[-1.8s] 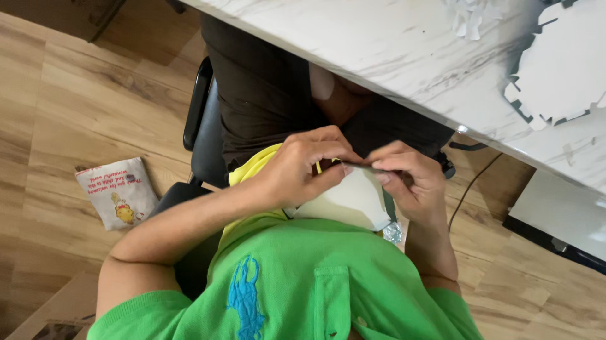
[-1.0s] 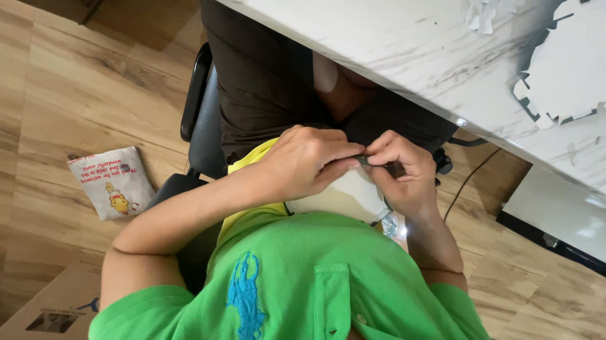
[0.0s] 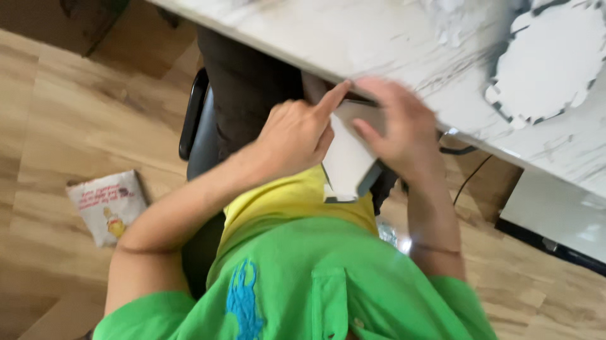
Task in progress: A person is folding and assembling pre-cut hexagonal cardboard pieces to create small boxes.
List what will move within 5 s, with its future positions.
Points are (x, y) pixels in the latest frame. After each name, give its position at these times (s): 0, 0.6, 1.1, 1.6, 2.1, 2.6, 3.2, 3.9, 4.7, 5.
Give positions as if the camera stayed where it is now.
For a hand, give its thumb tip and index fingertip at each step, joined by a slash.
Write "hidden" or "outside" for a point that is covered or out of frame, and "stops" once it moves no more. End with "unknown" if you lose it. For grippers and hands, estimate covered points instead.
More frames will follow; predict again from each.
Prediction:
small green and white hexagonal cardboard piece: (347, 151) (345, 153) (346, 154) (344, 150) (338, 154) (335, 164) (335, 169) (343, 180) (336, 183) (336, 183)
left hand: (327, 127)/(343, 86) (338, 131)/(347, 119) (346, 142)/(344, 137) (334, 135)/(353, 109) (319, 139)/(323, 121) (312, 152)/(315, 142) (318, 157)/(323, 149) (335, 161)/(347, 156) (329, 152)/(345, 148) (329, 148)/(350, 148)
right hand: (347, 115)/(359, 82) (367, 111)/(383, 96) (359, 114)/(360, 106) (430, 40)/(418, 59) (431, 93)/(435, 68) (364, 164)/(390, 137) (359, 168)/(362, 158) (360, 171)/(351, 163) (364, 171)/(350, 156) (353, 159)/(348, 150)

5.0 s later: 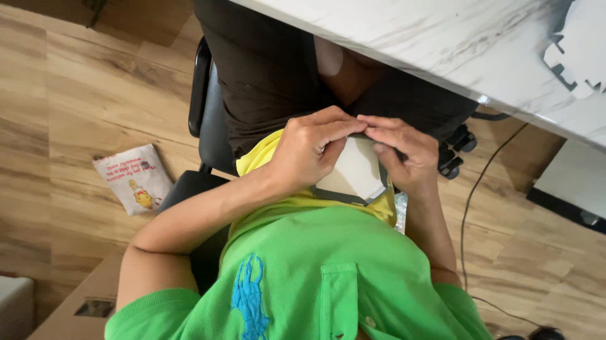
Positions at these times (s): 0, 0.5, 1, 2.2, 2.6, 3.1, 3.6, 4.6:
small green and white hexagonal cardboard piece: (350, 170) (348, 171) (354, 152) (347, 145) (350, 141) (347, 144) (348, 145) (341, 148)
left hand: (344, 130)/(367, 130) (341, 140)/(367, 132) (338, 128)/(355, 114) (349, 123)/(349, 119) (350, 123)/(347, 118) (351, 124)/(345, 119) (349, 130)/(347, 124) (312, 134)/(335, 116)
right hand: (371, 142)/(365, 131) (367, 143)/(376, 120) (369, 127)/(374, 104) (366, 94)/(375, 92) (396, 76)/(394, 81) (377, 93)/(371, 92) (382, 86)/(382, 96) (389, 123)/(394, 111)

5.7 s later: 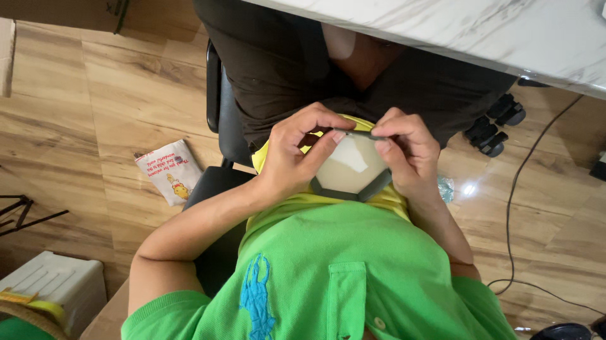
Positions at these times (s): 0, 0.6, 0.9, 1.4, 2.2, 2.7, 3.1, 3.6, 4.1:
small green and white hexagonal cardboard piece: (349, 165) (350, 168) (350, 167) (357, 152) (388, 106) hidden hidden hidden hidden
large white die-cut cardboard piece with green tabs: outside outside outside outside outside outside outside outside (425, 62)
left hand: (342, 131)/(349, 124) (344, 138)/(359, 131) (342, 144)/(357, 124) (345, 130)/(366, 112) (392, 85)/(412, 27) (316, 57)/outside (344, 93)/(359, 41) (395, 147)/(422, 108) (384, 53)/(406, 40)
right hand: (379, 139)/(374, 129) (368, 145)/(371, 131) (367, 144)/(361, 126) (384, 128)/(378, 116) (431, 80)/(456, 70) unknown

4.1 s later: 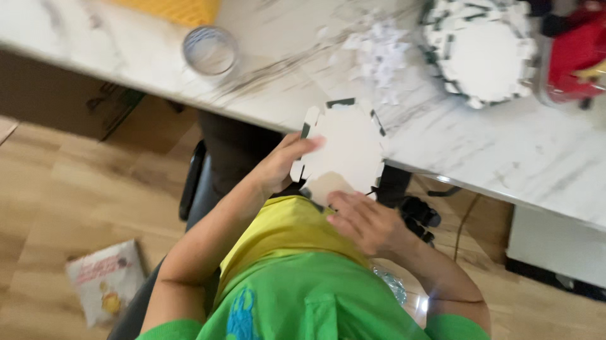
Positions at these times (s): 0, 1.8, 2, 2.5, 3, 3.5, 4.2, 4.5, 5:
large white die-cut cardboard piece with green tabs: (341, 153) (325, 121) (328, 135) (326, 138) (345, 70) (386, 8) outside outside outside
left hand: (318, 147)/(330, 143) (302, 114)/(304, 110) (302, 145)/(305, 140) (305, 124)/(305, 131) (327, 52)/(329, 59) outside outside outside outside
right hand: (331, 223)/(329, 216) (373, 67)/(366, 62) (366, 94)/(364, 77) (357, 89)/(347, 82) (345, 25)/(347, 21) outside outside outside outside

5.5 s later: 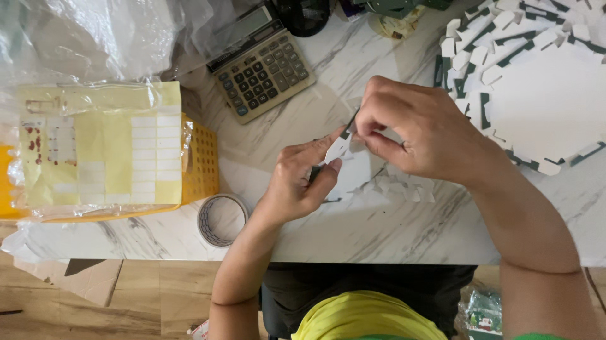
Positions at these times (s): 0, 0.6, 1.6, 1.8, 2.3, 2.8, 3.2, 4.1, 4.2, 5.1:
large white die-cut cardboard piece with green tabs: (352, 156) (348, 135) (354, 140) (346, 145) (345, 139) (344, 135) (346, 131) (348, 141) (345, 144) (344, 169)
left hand: (337, 161)/(346, 131) (324, 169)/(333, 129) (328, 169)/(335, 132) (316, 161)/(319, 119) (327, 173)/(325, 129) (325, 172)/(332, 139) (318, 168)/(321, 134) (328, 171)/(336, 141) (327, 169)/(334, 140) (326, 165)/(338, 139)
right hand: (362, 126)/(367, 134) (341, 130)/(343, 128) (354, 134)/(357, 147) (366, 120)/(366, 128) (338, 132)/(345, 126) (343, 148)/(340, 142) (367, 133)/(365, 142) (351, 141)/(353, 152) (351, 140)/(353, 149) (352, 147)/(344, 140)

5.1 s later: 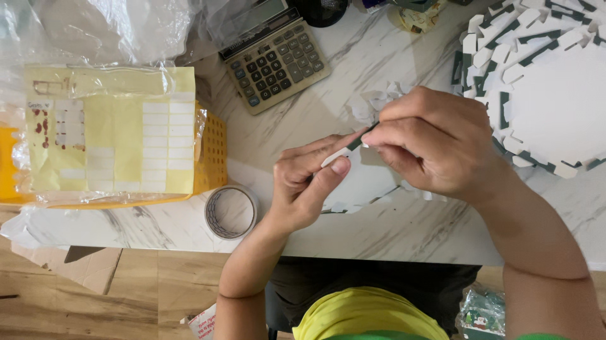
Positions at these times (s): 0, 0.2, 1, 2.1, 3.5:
large white die-cut cardboard piece with green tabs: (367, 165) (366, 166) (366, 165) (379, 177) (354, 128)
small white tape backing strip: (365, 144) (371, 141) (391, 128) (386, 111) hidden
left hand: (347, 160)/(360, 134) (351, 158)/(364, 133) (330, 141)/(305, 171) (336, 136)/(328, 165) (293, 145)/(296, 124)
right hand: (380, 142)/(369, 135) (382, 132)/(380, 138) (411, 116)/(410, 116) (388, 104)/(392, 108) (410, 77)/(408, 56)

